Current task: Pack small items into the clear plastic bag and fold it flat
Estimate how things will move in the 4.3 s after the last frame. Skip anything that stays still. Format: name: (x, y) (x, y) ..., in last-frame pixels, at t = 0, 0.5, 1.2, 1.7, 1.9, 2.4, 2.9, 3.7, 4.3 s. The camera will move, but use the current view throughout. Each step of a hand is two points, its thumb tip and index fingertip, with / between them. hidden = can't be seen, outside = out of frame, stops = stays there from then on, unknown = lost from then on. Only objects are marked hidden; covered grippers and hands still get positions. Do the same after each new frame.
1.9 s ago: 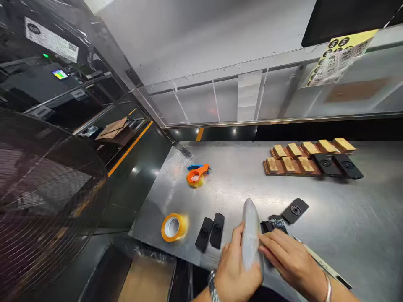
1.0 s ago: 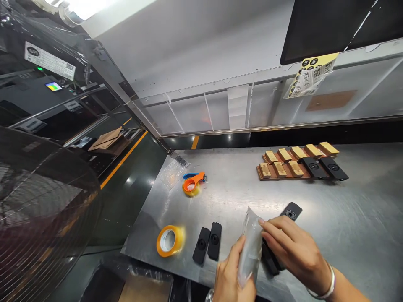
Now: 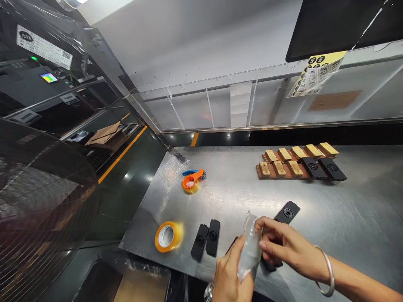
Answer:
clear plastic bag pack: (250, 245) (249, 237) (246, 216) (250, 209) (248, 210) (246, 210) (243, 209) stops
metal tweezers: (317, 264) (317, 264) (317, 264) (317, 264) (309, 250) (290, 205) (265, 193) (252, 188) hidden
left hand: (247, 275)/(244, 237) (257, 239)/(261, 220) (237, 206)/(244, 207) (243, 204)/(248, 203) (240, 205)/(243, 203) (239, 206)/(240, 204) (238, 205)/(239, 201) (237, 201)/(238, 198) (234, 199)/(236, 198)
right hand: (259, 239)/(258, 237) (257, 238)/(260, 249) (248, 206)/(245, 210) unknown

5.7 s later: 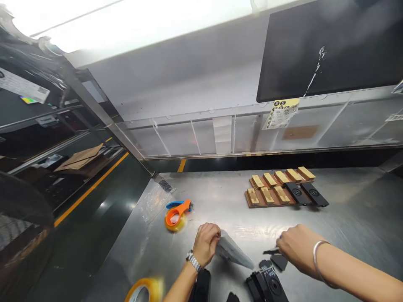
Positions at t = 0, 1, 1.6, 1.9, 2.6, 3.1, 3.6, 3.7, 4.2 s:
clear plastic bag pack: (231, 249) (219, 274) (224, 267) (222, 264) (226, 266) (226, 278) (229, 281) (232, 285) (225, 275)
metal tweezers: (272, 252) (224, 245) (225, 231) (227, 229) (204, 247) (201, 233) (199, 225) (199, 226) (188, 207)
left hand: (215, 235)/(219, 237) (217, 255)/(218, 258) (220, 244)/(224, 242) (221, 246)/(222, 247) (224, 250)/(225, 247) (220, 247)/(222, 250) (227, 274)/(230, 260) (230, 282)/(232, 271) (228, 283)/(230, 287)
right hand: (284, 250)/(287, 256) (220, 256)/(215, 251) (223, 242)/(224, 246) (227, 247)/(231, 252) (226, 259)/(232, 263) (221, 261)/(232, 263) (225, 265)/(232, 268) (226, 267)/(233, 269) (231, 277)/(242, 278)

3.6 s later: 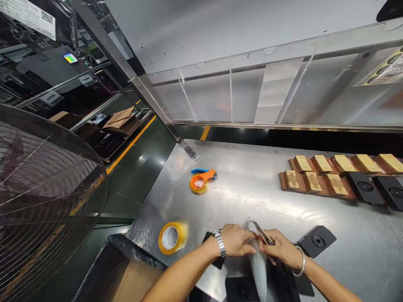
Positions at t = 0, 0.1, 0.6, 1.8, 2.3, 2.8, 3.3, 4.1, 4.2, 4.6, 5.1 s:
clear plastic bag pack: (258, 262) (261, 267) (260, 261) (270, 257) (274, 265) (260, 247) (256, 255) (261, 267) (261, 268) (252, 256) (249, 254)
metal tweezers: (263, 234) (263, 236) (286, 250) (289, 251) (296, 261) (304, 271) (299, 259) (257, 243) (257, 242) (259, 240) (259, 232)
left hand: (257, 254)/(261, 242) (259, 263)/(262, 252) (264, 272)/(264, 272) (265, 245)/(267, 246) (271, 253)/(271, 256) (254, 235)/(257, 241) (253, 248)/(253, 249) (252, 252)/(258, 257) (251, 251)/(257, 255) (238, 240)/(243, 244) (233, 239)/(237, 241)
right hand: (257, 248)/(264, 251) (257, 250)/(264, 253) (269, 268)/(280, 272) (329, 270)/(310, 270) unknown

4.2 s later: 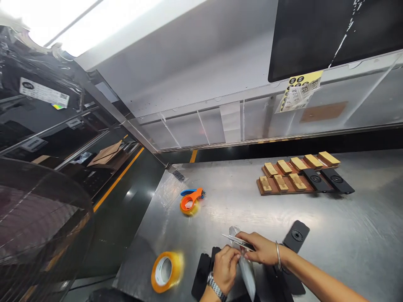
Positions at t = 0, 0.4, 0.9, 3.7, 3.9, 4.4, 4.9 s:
clear plastic bag pack: (245, 266) (236, 257) (235, 258) hidden (219, 234) stops
metal tweezers: (238, 242) (239, 239) (239, 232) (247, 293) (242, 285) (240, 279) (242, 253)
left hand: (236, 253)/(242, 256) (225, 246)/(230, 250) (222, 248)/(226, 250) unknown
right hand: (247, 257)/(237, 248) (246, 255)/(237, 248) (240, 252)/(236, 241) (237, 275)/(238, 290) (231, 261)/(230, 276) (230, 258)/(232, 270) (232, 236)/(231, 246)

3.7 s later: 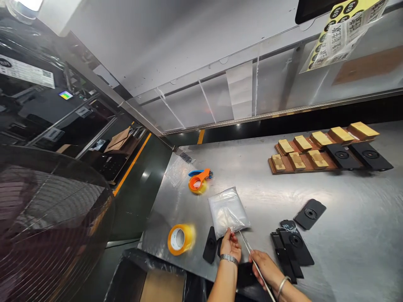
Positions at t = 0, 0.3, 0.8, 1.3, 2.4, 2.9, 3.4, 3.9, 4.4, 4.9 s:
metal tweezers: (255, 263) (251, 255) (249, 252) (252, 231) (245, 232) (244, 217) (244, 215) (239, 211) (237, 207) (238, 206)
right hand: (246, 247)/(247, 260) (240, 236)/(239, 248) (239, 233)/(240, 243) (242, 216)/(240, 224) (240, 216)/(238, 228) (240, 223)/(242, 222) (242, 221)/(245, 223) (235, 218)/(239, 219) (233, 212)/(236, 212) (233, 209)/(236, 211)

